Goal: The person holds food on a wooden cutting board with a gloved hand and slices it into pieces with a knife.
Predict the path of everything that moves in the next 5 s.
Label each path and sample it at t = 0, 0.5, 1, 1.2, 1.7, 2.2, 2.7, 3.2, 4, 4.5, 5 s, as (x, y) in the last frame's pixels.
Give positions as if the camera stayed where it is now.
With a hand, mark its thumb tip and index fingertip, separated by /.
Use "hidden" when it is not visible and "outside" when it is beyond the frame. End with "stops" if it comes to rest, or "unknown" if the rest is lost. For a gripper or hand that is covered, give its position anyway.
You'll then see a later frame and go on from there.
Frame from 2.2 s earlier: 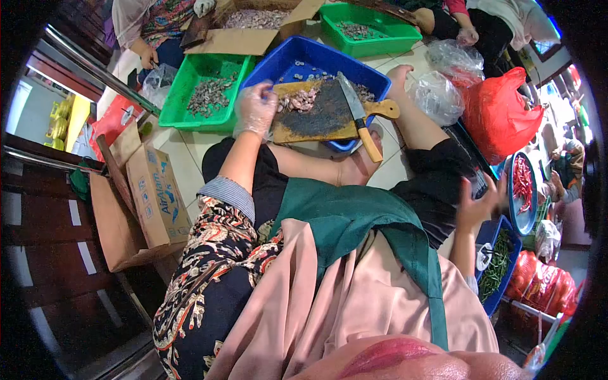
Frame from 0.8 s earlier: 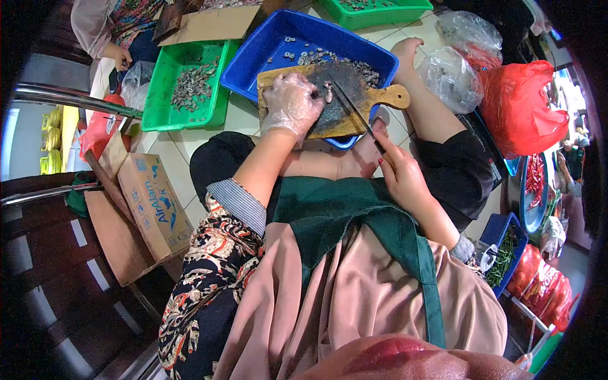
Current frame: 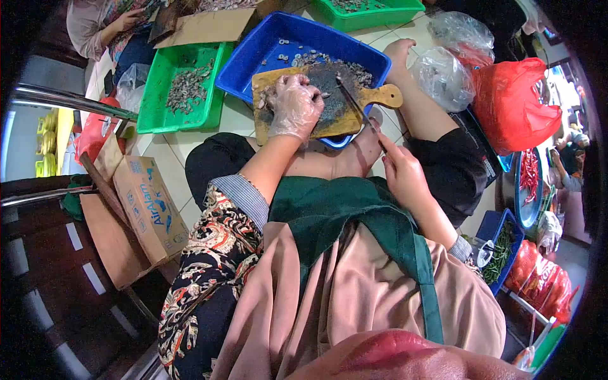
kitchen knife with wooden handle: (366, 117) (359, 135) (361, 133) (360, 133) (377, 136) (394, 135) (369, 144) (360, 139) (361, 138) (361, 145) (360, 144)
left hand: (319, 100)/(316, 95) (320, 99)/(314, 94) (322, 100)/(316, 97) (319, 101)/(314, 97) (311, 105)/(304, 102) (325, 107)/(320, 105) (327, 106)/(320, 105) (325, 107)/(321, 109) (323, 109)/(320, 106) stops
right hand: (387, 160)/(380, 135) (381, 173)/(373, 145) (384, 172)/(375, 145) (384, 174)/(375, 146) (398, 179)/(391, 151) (409, 182)/(408, 153) (392, 187)/(386, 159) (382, 181)/(375, 155) (381, 175)/(375, 150) (378, 180)/(371, 155) (376, 179)/(369, 153)

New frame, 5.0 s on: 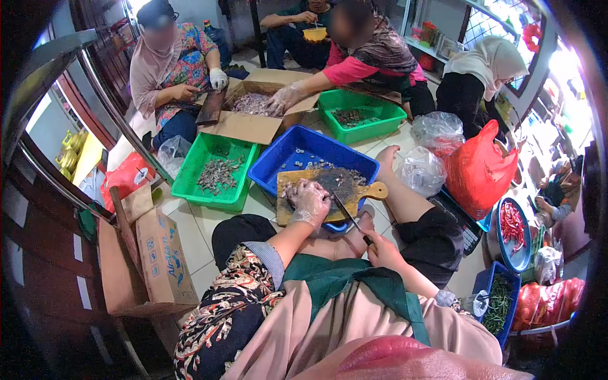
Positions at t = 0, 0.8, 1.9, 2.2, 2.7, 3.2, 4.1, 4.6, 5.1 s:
kitchen knife with wooden handle: (356, 224) (355, 222) (355, 223) (355, 223) (359, 221) (360, 226) (358, 221) (355, 214) (353, 195)
left hand: (327, 201)/(327, 198) (327, 200)/(328, 198) (327, 201)/(328, 198) (327, 201)/(328, 199) (329, 199)/(325, 198) (329, 199)/(326, 199) (327, 197)/(326, 196) (293, 178)/(291, 177) (313, 186)/(310, 183)
right hand: (370, 250)/(364, 230) (368, 251)/(363, 228) (368, 251)/(363, 229) (368, 251)/(363, 229) (373, 248)/(368, 228) (377, 254)/(370, 234) (377, 247)/(369, 229) (379, 236)/(367, 219) (370, 218)/(362, 198)

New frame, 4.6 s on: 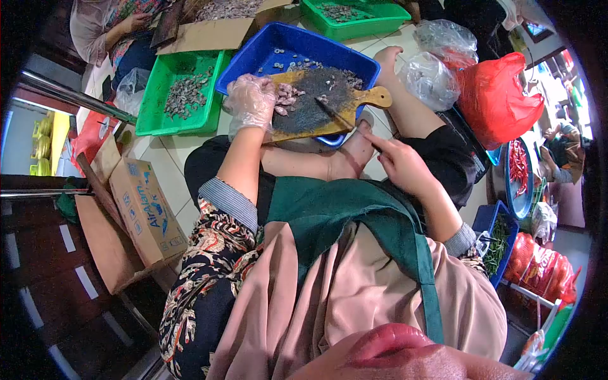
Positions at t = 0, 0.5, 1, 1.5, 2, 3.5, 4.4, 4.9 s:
kitchen knife with wooden handle: (353, 128) (349, 104) (347, 132) (347, 133) (356, 131) (358, 128) (353, 123) (353, 129)
small pinkish squid piece: hidden (299, 92) (309, 98) (311, 99) (310, 98) (319, 92) stops
left hand: (270, 85)/(267, 83) (296, 92)/(293, 88) (308, 104)/(303, 100) (307, 104)/(305, 100) (303, 97)/(300, 92) (321, 94)/(314, 90) (317, 97)/(311, 94) (316, 98)/(309, 96)
right hand: (383, 158)/(369, 135) (372, 134)/(362, 108) (369, 163)/(361, 136) (369, 162)/(356, 137) (382, 168)/(371, 142) (375, 159)/(368, 132) (368, 151)/(360, 126) (373, 163)/(363, 136)

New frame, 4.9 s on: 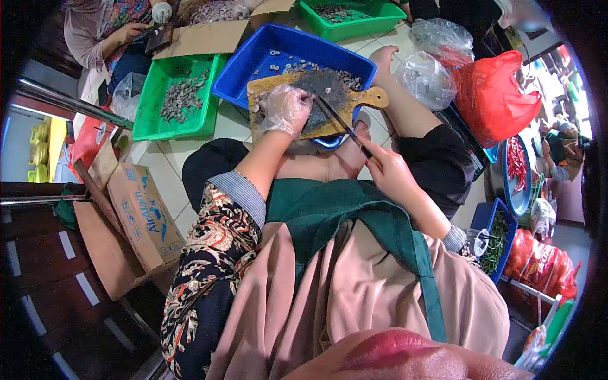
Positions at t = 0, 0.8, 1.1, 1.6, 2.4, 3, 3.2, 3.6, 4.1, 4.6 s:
kitchen knife with wooden handle: (350, 131) (344, 130) (358, 136) (359, 107) (343, 121) (354, 135) (354, 135) (354, 135) (361, 132) (354, 142)
small pinkish squid piece: (312, 97) (310, 98) (313, 98) (334, 82) hidden hidden hidden hidden hidden hidden
left hand: (312, 100)/(305, 98) (307, 101)/(304, 98) (309, 98)/(305, 94) (273, 85)/(272, 82) (287, 102)/(287, 101) (324, 116)/(318, 113) (322, 114)/(317, 112) (320, 114)/(316, 111) (319, 112)/(310, 110) (317, 112)/(311, 109)
right hand: (370, 164)/(360, 138) (367, 159)/(355, 134) (382, 165)/(369, 142) (386, 138)/(372, 116) (373, 158)/(361, 134) (363, 169)/(360, 169) (359, 167)/(355, 167) (359, 168)/(355, 166) (382, 169)/(376, 143) (377, 178)/(367, 151)

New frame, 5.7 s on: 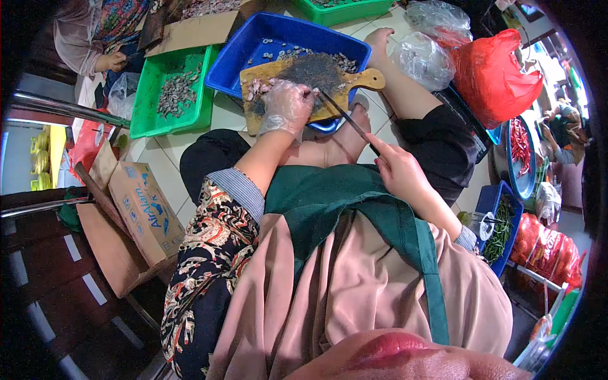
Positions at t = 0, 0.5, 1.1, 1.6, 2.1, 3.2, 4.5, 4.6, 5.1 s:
kitchen knife with wooden handle: (353, 124) (341, 115) (342, 122) (346, 120) (340, 98) (338, 106) (345, 101) (364, 86) (342, 117)
small pinkish squid piece: hidden hidden hidden hidden (284, 81) (305, 86) (301, 96) (302, 94) (303, 90)
left hand: (313, 96)/(307, 94) (309, 97)/(305, 94) (307, 96)/(302, 95) (284, 77)/(284, 74) (279, 83)/(275, 80) (310, 94)/(300, 87) (301, 99)/(294, 94) (302, 99)/(295, 94) (305, 97)/(296, 90)
right hand: (379, 161)/(368, 134) (365, 147)/(351, 120) (369, 155)/(357, 129) (383, 151)/(365, 126) (372, 126)/(354, 102) (365, 139)/(352, 113) (384, 134)/(367, 111) (392, 118)/(379, 95) (372, 151)/(357, 124)

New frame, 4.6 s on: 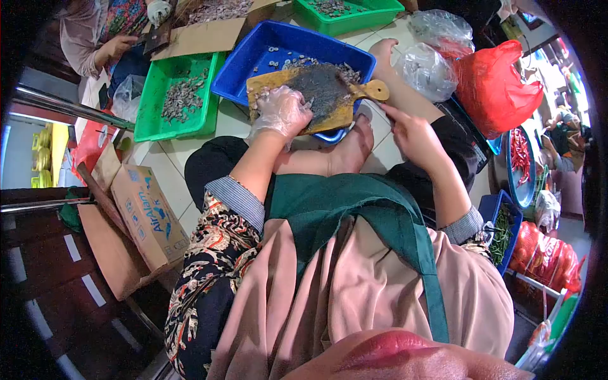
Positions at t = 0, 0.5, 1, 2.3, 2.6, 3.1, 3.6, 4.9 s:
kitchen knife with wooden handle: (369, 98) (347, 128) (346, 130) (374, 122) (364, 131) (363, 126) (347, 125) (351, 132)
small pinkish squid piece: (308, 104) (309, 101) (308, 101) (321, 101) (320, 100) (320, 100) (316, 100) (313, 102)
left hand: (308, 109)/(300, 104) (310, 107)/(302, 99) (307, 105)/(302, 99) (323, 102)/(315, 102) (319, 102)/(311, 103) (318, 102)/(310, 103) (314, 102)/(311, 102) (312, 106)/(306, 104)
right hand: (396, 130)/(383, 107) (375, 162)/(361, 136) (372, 165)/(359, 139) (394, 163)/(387, 134) (386, 168)/(377, 141) (387, 168)/(379, 140) (371, 160)/(360, 134) (378, 169)/(366, 143)

